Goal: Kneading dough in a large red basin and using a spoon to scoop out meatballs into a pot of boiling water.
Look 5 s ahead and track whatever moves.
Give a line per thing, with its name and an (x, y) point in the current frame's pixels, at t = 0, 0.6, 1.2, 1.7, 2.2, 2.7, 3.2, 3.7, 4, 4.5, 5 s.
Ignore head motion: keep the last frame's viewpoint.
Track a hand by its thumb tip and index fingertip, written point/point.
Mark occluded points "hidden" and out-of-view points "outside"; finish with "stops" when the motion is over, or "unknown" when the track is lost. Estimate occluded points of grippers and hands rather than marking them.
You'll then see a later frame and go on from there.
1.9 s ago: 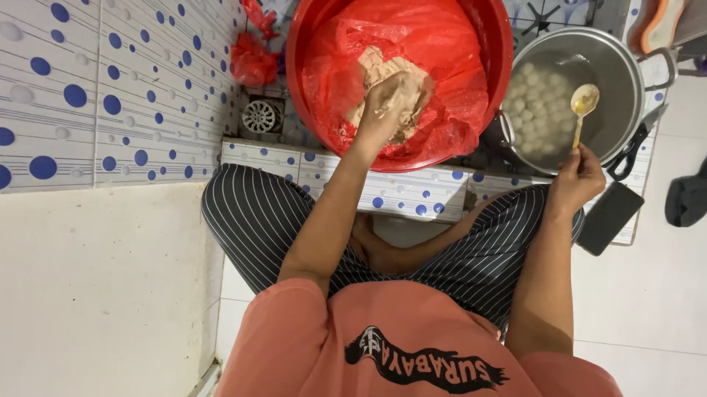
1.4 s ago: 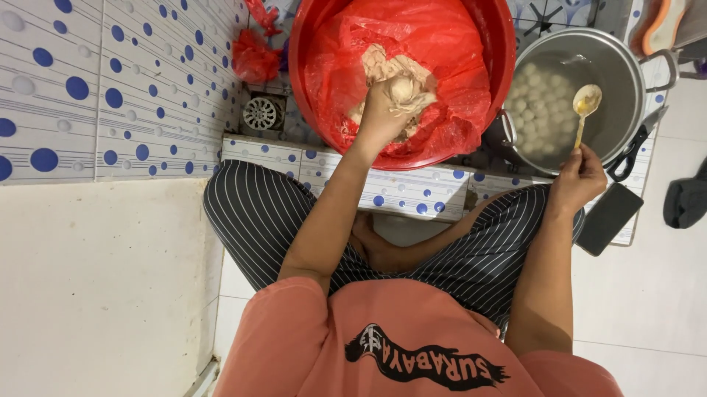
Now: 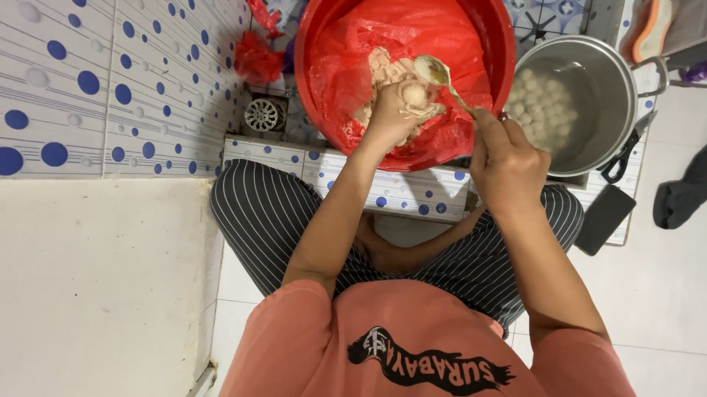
gold spoon: (449, 86) (432, 126) (552, 112) (438, 154) (447, 141) (494, 131) (553, 132) (564, 124) (565, 122) (561, 118) (474, 94)
small dough ball: (414, 95) (420, 113) hidden hidden hidden hidden hidden hidden hidden hidden hidden
left hand: (443, 108)/(429, 96) (422, 121)/(415, 107) (413, 114)/(407, 110) (440, 105)/(425, 85) (452, 121)/(443, 124) (410, 96)/(397, 86) (437, 93)/(422, 108) (444, 111)/(428, 105) (439, 103)/(433, 94) (430, 89)/(404, 104) (442, 111)/(433, 87)
right hand: (484, 123)/(475, 114) (459, 153)/(454, 145) (557, 129)/(553, 123) (461, 170)/(453, 164) (471, 155)/(466, 147) (517, 158)/(512, 149) (554, 165)/(554, 155) (561, 160)/(560, 150) (560, 157)/(559, 148) (559, 155)/(559, 143) (497, 133)/(490, 121)

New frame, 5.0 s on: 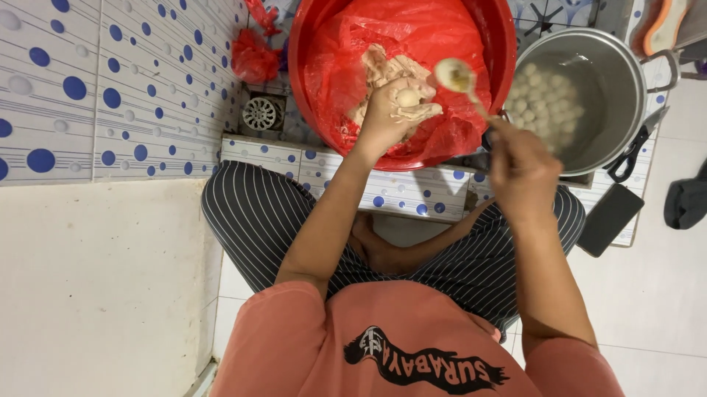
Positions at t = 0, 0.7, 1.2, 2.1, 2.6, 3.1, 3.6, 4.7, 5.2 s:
gold spoon: (471, 95) (427, 125) (549, 118) (567, 125) (577, 116) (570, 116) (579, 114) (591, 115) (589, 114)
small dough ball: (408, 97) (412, 113) (539, 107) hidden hidden hidden hidden hidden hidden
left hand: (439, 112)/(430, 87) (419, 130)/(410, 118) (406, 122)/(401, 118) (383, 131)/(385, 131) (391, 140)/(388, 125) (395, 107)/(405, 82) (404, 77)/(401, 81) (422, 91)/(415, 78) (433, 77)/(426, 77)
right hand: (494, 135)/(486, 123) (451, 152)/(444, 146) (561, 139)/(557, 132) (570, 145)/(576, 143) (581, 146)/(578, 136) (576, 147)/(574, 134) (580, 147)/(578, 138) (586, 151)/(587, 140) (586, 149)/(584, 137)

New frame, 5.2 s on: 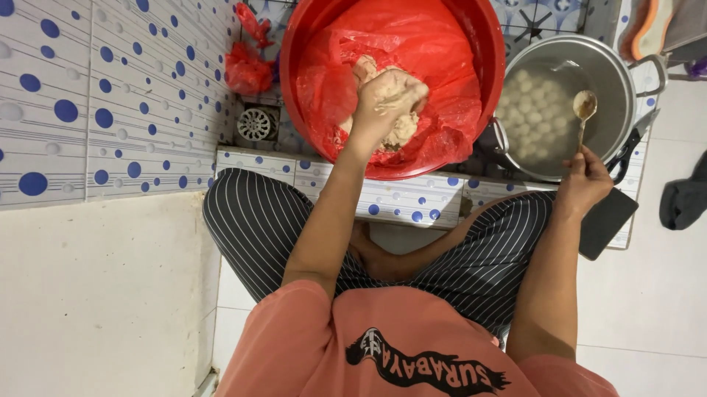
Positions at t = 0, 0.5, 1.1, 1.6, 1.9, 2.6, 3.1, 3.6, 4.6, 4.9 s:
gold spoon: (582, 120) (583, 120) (540, 78) (454, 84) (436, 81) (511, 104) (578, 103) (609, 131) (590, 122) (583, 120)
small dough ball: hidden hidden (398, 85) (403, 90) (402, 87) (498, 86) hidden hidden hidden hidden
left hand: (424, 91)/(417, 91) (411, 85)/(418, 86) (430, 98)/(420, 87) (434, 104)/(424, 85) (435, 102)/(419, 99) (411, 111)/(408, 98) (384, 129)/(389, 117) (396, 109)/(400, 102) (409, 91)/(380, 77) (368, 62)/(373, 72)
right hand: (580, 155)/(578, 144) (581, 153)/(580, 142) (547, 122)/(547, 109) (491, 125)/(477, 108) (478, 124)/(464, 107) (527, 134)/(523, 129) (578, 131)/(576, 126) (590, 166)/(590, 158) (577, 156)/(576, 148) (569, 151)/(572, 146)

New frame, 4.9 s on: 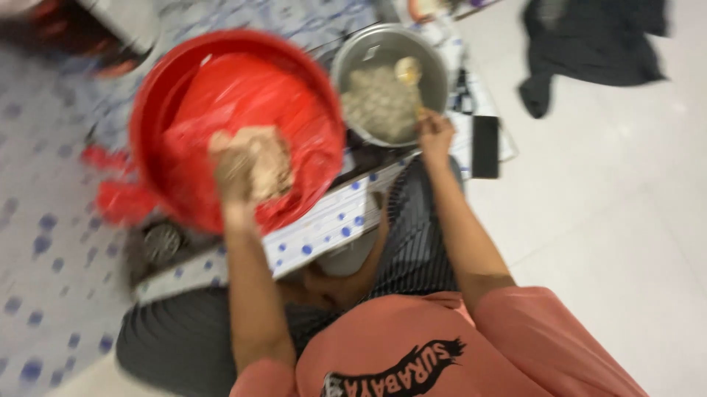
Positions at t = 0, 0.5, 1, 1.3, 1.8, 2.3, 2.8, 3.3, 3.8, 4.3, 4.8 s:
gold spoon: (414, 87) (417, 85) (420, 81) (416, 82) (393, 80) (284, 120) (259, 151) (305, 144) (398, 84) (404, 84) (399, 93)
beige meatball dough: (254, 161) (269, 155) (265, 154) (262, 153) (237, 165) (233, 168) (236, 164) (248, 155) (255, 158) (254, 156) (248, 161)
small dough ball: hidden hidden hidden hidden (235, 150) (243, 154) (244, 151) (286, 138) hidden hidden hidden
left hand: (221, 139)/(229, 144) (226, 141)/(246, 158) (269, 149)/(256, 150) (249, 157)/(239, 147) (270, 144)/(260, 140) (271, 150)/(250, 133) (274, 154)/(264, 151) (274, 153)/(269, 151) (281, 175)/(273, 164) (261, 181)/(258, 178) (235, 153)/(235, 148)
right hand: (422, 114)/(422, 110) (426, 115)/(424, 108) (427, 111)/(427, 104) (423, 112)/(424, 106) (410, 112)/(404, 104) (324, 139)/(307, 135) (299, 165)/(287, 161) (338, 156)/(330, 150) (411, 98)/(408, 95) (418, 112)/(416, 104) (411, 120)/(408, 113)

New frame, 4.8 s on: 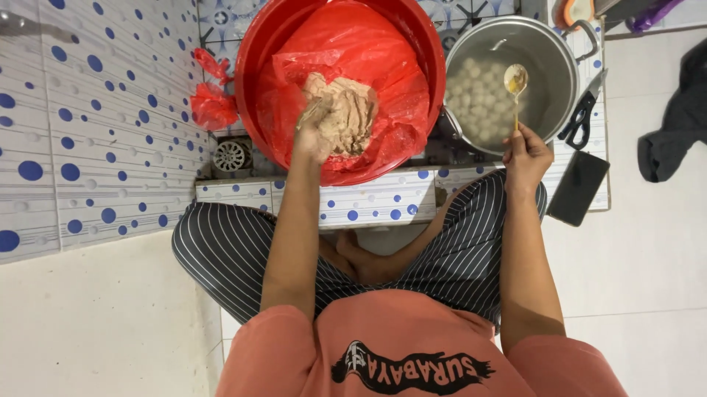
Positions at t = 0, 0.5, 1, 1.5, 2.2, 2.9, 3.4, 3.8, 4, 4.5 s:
gold spoon: (516, 97) (518, 96) (518, 94) (516, 95) (490, 81) (359, 101) (385, 121) (504, 99) (499, 78) (377, 140)
small dough ball: hidden hidden hidden hidden hidden (343, 104) (371, 110) (491, 94) hidden hidden
left hand: (331, 100)/(333, 95) (346, 107)/(327, 111) (372, 120)/(364, 102) (348, 97)/(357, 94) (354, 99)/(356, 93) (368, 102)/(361, 108) (356, 113)/(352, 96) (365, 115)/(356, 117) (359, 113)/(348, 116) (358, 93)/(350, 92)
right hand: (516, 131)/(516, 122) (518, 129)/(517, 122) (517, 129)/(515, 118) (515, 127)/(514, 118) (497, 119)/(496, 108) (395, 128)/(384, 119) (416, 142)/(411, 135) (516, 116)/(514, 111) (509, 102)/(507, 96) (405, 161)/(396, 154)

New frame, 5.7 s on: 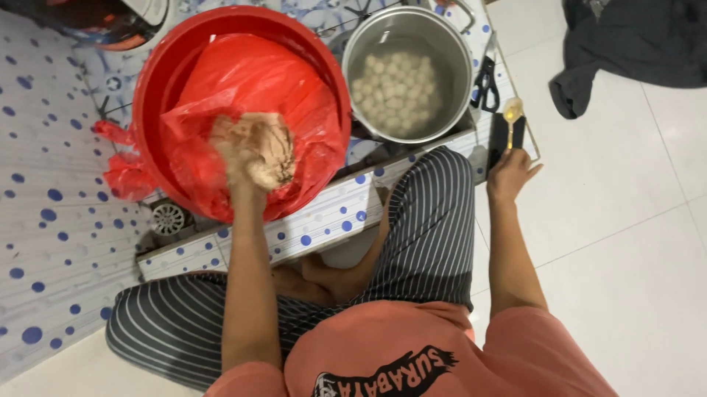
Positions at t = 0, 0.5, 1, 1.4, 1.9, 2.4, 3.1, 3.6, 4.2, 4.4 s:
gold spoon: (511, 124) (510, 122) (384, 125) (370, 126) (363, 125) (360, 123) (332, 109) (255, 131) (287, 154) (344, 111)
beige meatball dough: (257, 149) (260, 155) (267, 154) (265, 149) (262, 152) (254, 151) (231, 161) (237, 155) (248, 145) (247, 146)
small dough ball: hidden hidden hidden hidden hidden hidden hidden (250, 143) (270, 149) (328, 101)
left hand: (238, 153)/(240, 156) (271, 155)/(258, 151) (252, 146)/(253, 144) (274, 148)/(255, 149) (269, 142)/(257, 136) (250, 139)/(259, 152) (237, 134)/(256, 148) (271, 144)/(260, 138) (282, 145)/(281, 138) (276, 139)/(274, 137)
right hand: (507, 148)/(509, 154) (506, 148)/(506, 153) (394, 149)/(392, 157) (385, 155)/(382, 155) (379, 153)/(374, 155) (376, 150)/(372, 152) (356, 139)/(356, 143) (296, 144)/(279, 140) (319, 163)/(312, 157) (371, 123)/(366, 119)

